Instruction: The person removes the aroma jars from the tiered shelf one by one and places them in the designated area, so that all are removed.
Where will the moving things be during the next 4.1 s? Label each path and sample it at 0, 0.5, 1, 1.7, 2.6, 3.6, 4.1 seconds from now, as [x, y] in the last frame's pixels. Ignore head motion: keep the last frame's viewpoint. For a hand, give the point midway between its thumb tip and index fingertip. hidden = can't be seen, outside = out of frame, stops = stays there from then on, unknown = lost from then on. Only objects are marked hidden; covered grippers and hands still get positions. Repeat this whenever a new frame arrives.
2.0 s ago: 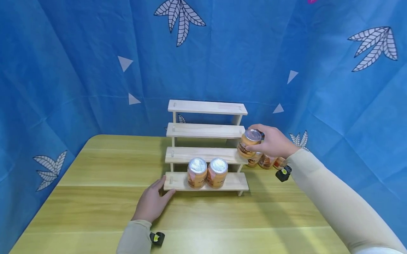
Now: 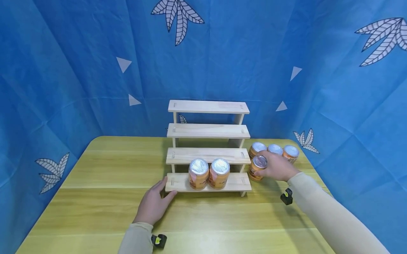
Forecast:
right hand: [255, 165] [254, 163] [253, 156] [245, 145] [220, 163] [218, 171] [222, 167]

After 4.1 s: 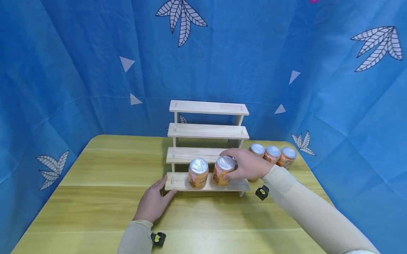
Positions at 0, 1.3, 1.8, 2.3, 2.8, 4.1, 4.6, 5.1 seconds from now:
orange aroma jar with silver lid: [224, 170] [257, 156] [275, 153] [282, 155] [278, 164] [271, 170] stops
right hand: [222, 166] [254, 153] [272, 148] [278, 150] [273, 160] [268, 158] [253, 150] [230, 152]

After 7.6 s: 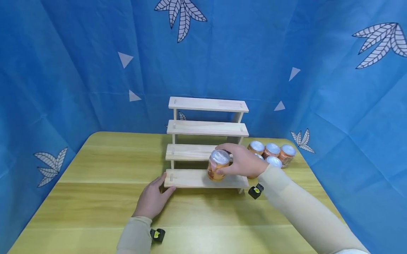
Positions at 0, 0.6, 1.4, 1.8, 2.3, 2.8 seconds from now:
orange aroma jar with silver lid: [218, 165] [243, 157] [293, 151] [299, 159] [290, 167] [288, 171]
right hand: [216, 161] [241, 151] [290, 144] [297, 151] [289, 161] [286, 165]

